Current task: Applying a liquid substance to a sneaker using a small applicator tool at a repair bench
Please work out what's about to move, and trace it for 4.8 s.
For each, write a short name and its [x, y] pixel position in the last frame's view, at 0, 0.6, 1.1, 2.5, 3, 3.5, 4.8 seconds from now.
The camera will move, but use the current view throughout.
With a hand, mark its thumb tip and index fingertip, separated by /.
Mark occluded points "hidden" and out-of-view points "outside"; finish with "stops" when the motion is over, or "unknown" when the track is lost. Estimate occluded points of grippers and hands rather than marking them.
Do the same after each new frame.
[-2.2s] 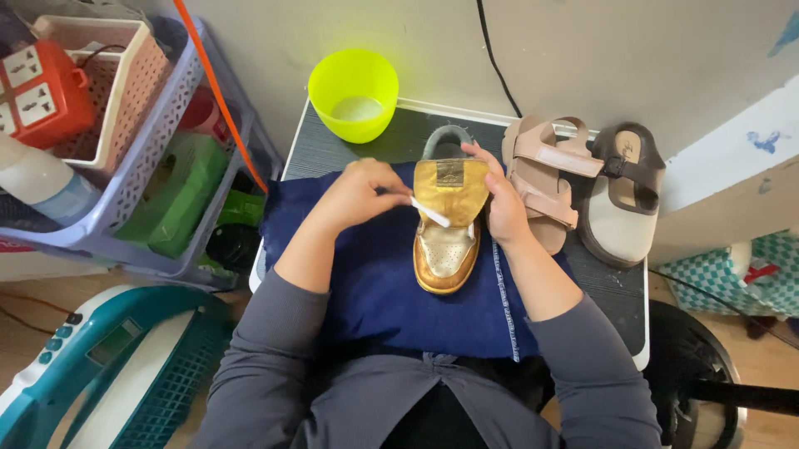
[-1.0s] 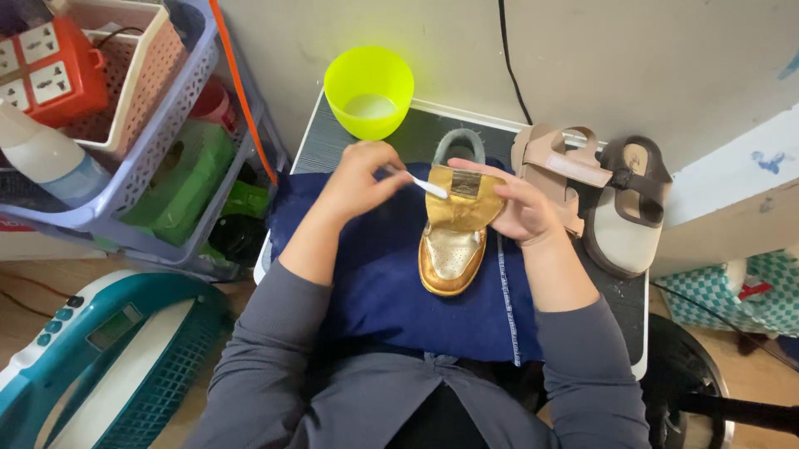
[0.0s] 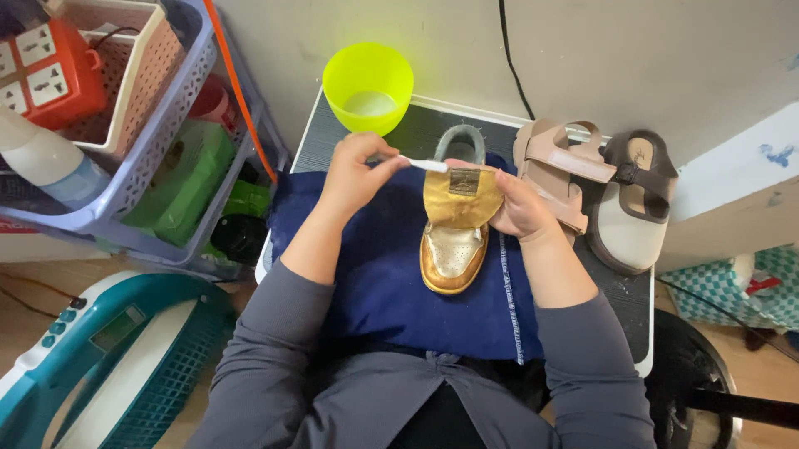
white toothbrush: [415, 162] [414, 194] [374, 99] [400, 166] [418, 200] [415, 191] [419, 199]
left hand: [408, 162]/[398, 156] [410, 193]/[401, 181] [363, 105]/[354, 107] [387, 162]/[390, 154] [413, 195]/[407, 186] [414, 186]/[405, 178] [419, 198]/[415, 187]
right hand: [495, 171]/[449, 164] [496, 175]/[450, 164] [494, 174]/[452, 164] [496, 159]/[446, 169] stops

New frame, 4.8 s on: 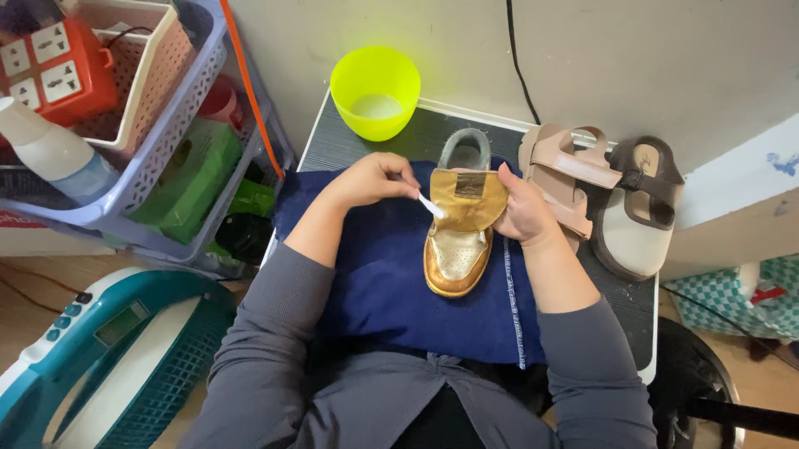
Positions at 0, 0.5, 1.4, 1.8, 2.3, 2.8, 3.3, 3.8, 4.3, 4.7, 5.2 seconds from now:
white toothbrush: [423, 201] [419, 170] [419, 163] [425, 166] [438, 200] [449, 218] [419, 178] [440, 188] [455, 196] [461, 188] [426, 156]
left hand: [423, 200]/[419, 189] [416, 171]/[413, 162] [414, 164]/[411, 156] [420, 167]/[414, 162] [431, 190]/[414, 190] [446, 205]/[436, 204] [414, 171]/[403, 168] [432, 181]/[423, 182] [446, 189]/[437, 189] [446, 184]/[446, 183] [410, 155]/[407, 152]

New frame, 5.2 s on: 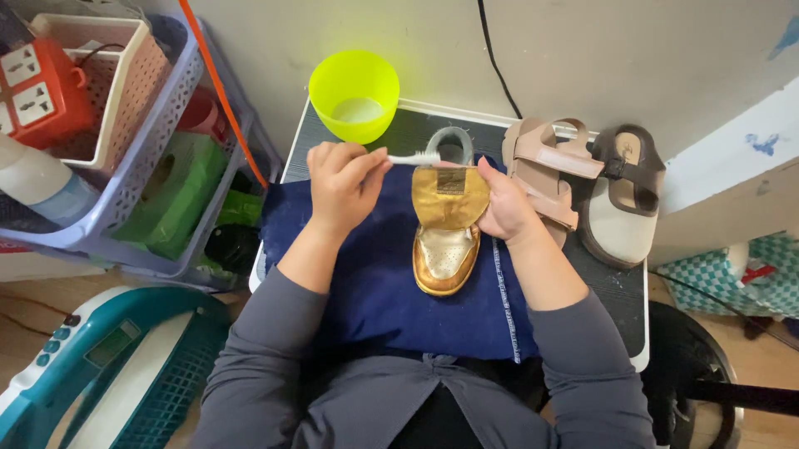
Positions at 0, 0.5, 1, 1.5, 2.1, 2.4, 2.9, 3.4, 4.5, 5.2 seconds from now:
white toothbrush: [403, 160] [416, 166] [444, 181] [436, 177] [432, 192] [413, 176] [423, 189] [403, 169] [418, 214] [404, 172]
left hand: [387, 160]/[384, 156] [399, 165]/[397, 163] [428, 179]/[428, 178] [423, 172]/[415, 177] [420, 187]/[416, 186] [400, 173]/[396, 173] [412, 183]/[403, 187] [392, 167]/[383, 166] [410, 207]/[402, 204] [391, 172]/[394, 184]
right hand: [479, 155]/[436, 163] [491, 151]/[433, 167] [503, 146]/[430, 164] [502, 148]/[431, 165] [503, 147]/[430, 165] [500, 149]/[433, 165] [493, 151]/[431, 166] [493, 149]/[432, 165] [489, 152]/[431, 168] [473, 167]/[445, 170]

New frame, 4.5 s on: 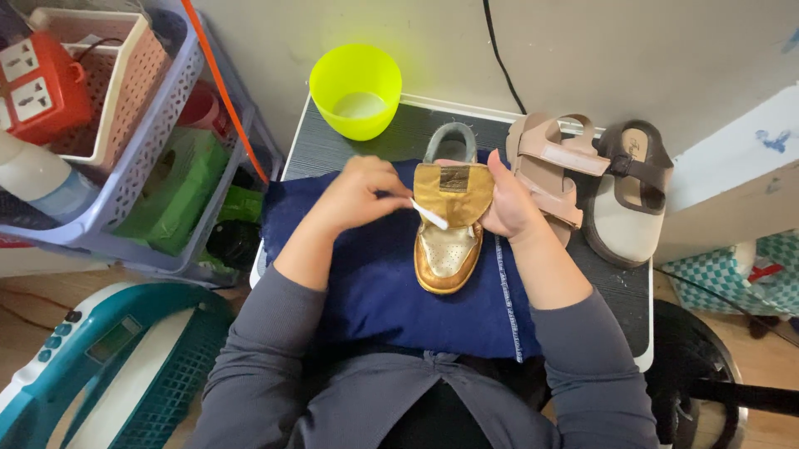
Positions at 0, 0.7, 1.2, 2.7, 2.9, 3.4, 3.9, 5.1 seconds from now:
white toothbrush: [422, 211] [408, 168] [405, 167] [430, 183] [445, 192] [438, 176] [444, 183] [450, 171]
gold sneaker: [449, 212] [450, 212] [456, 190] [456, 183] stops
left hand: [414, 204]/[406, 201] [395, 168]/[398, 181] [396, 172]/[398, 174] [432, 191]/[405, 174] [442, 201]/[425, 182] [427, 180]/[410, 175] [433, 178]/[423, 175] [438, 172]/[421, 167]
right hand: [495, 149]/[435, 164] [478, 163]/[450, 166] [483, 133]/[461, 140] [495, 135]/[457, 131] [496, 136]/[455, 132] [496, 137]/[456, 132] [497, 137]/[456, 132] [506, 134]/[456, 131]

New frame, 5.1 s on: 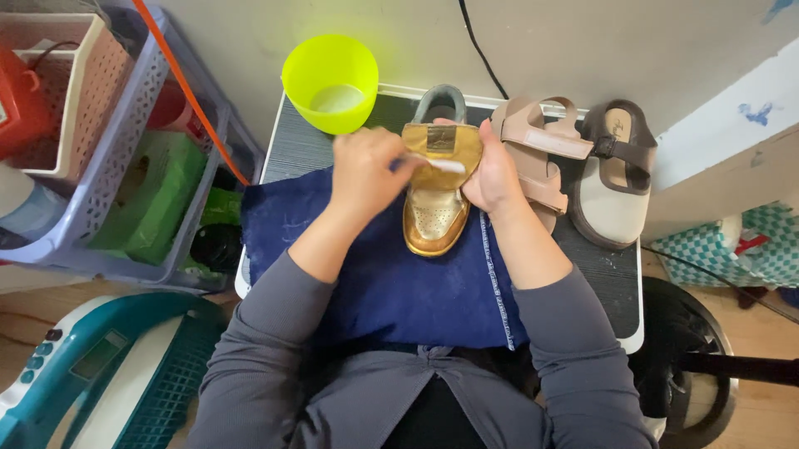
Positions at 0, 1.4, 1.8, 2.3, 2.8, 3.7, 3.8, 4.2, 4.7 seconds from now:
white toothbrush: [431, 162] [403, 182] [381, 153] [398, 176] [396, 154] [421, 157] [401, 149] [406, 156] [411, 192]
left hand: [419, 164]/[401, 160] [396, 181]/[379, 169] [377, 154]/[359, 146] [393, 176]/[379, 163] [390, 154]/[374, 147] [414, 160]/[397, 156] [396, 150]/[378, 146] [400, 157]/[382, 151] [405, 192]/[385, 183]
right hand: [486, 120]/[435, 120] [483, 122]/[438, 121] [482, 120]/[437, 120] [483, 121]/[439, 121] [484, 122]/[441, 120] [481, 120]/[438, 121] [483, 120]/[438, 120] [481, 120]/[434, 120] [468, 128]/[436, 124]

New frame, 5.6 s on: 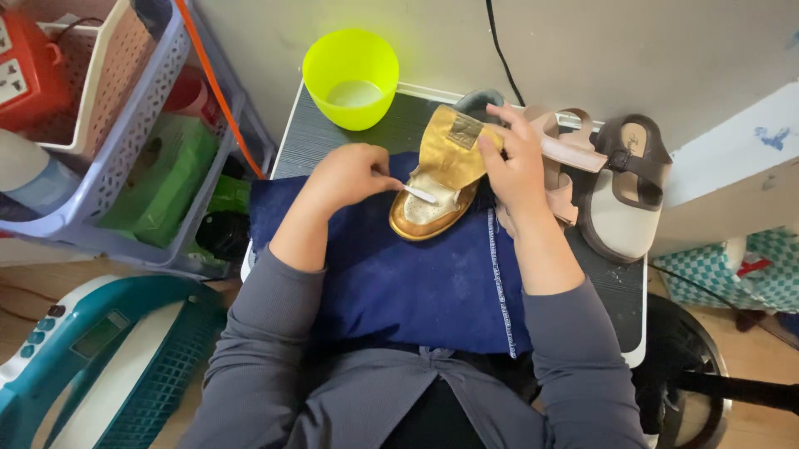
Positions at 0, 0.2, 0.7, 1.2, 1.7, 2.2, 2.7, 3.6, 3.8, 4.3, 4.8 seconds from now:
white toothbrush: [406, 188] [397, 175] [402, 173] [422, 186] [410, 188] [413, 183] [435, 207] [359, 82] [361, 88] [307, 69] [379, 152]
left hand: [400, 188]/[384, 178] [387, 175]/[371, 168] [393, 172]/[374, 163] [419, 186]/[399, 176] [403, 189]/[382, 185] [403, 183]/[384, 176] [424, 206]/[409, 195] [331, 65]/[338, 62] [336, 76]/[336, 81] [293, 85]/[290, 82] [364, 150]/[365, 142]

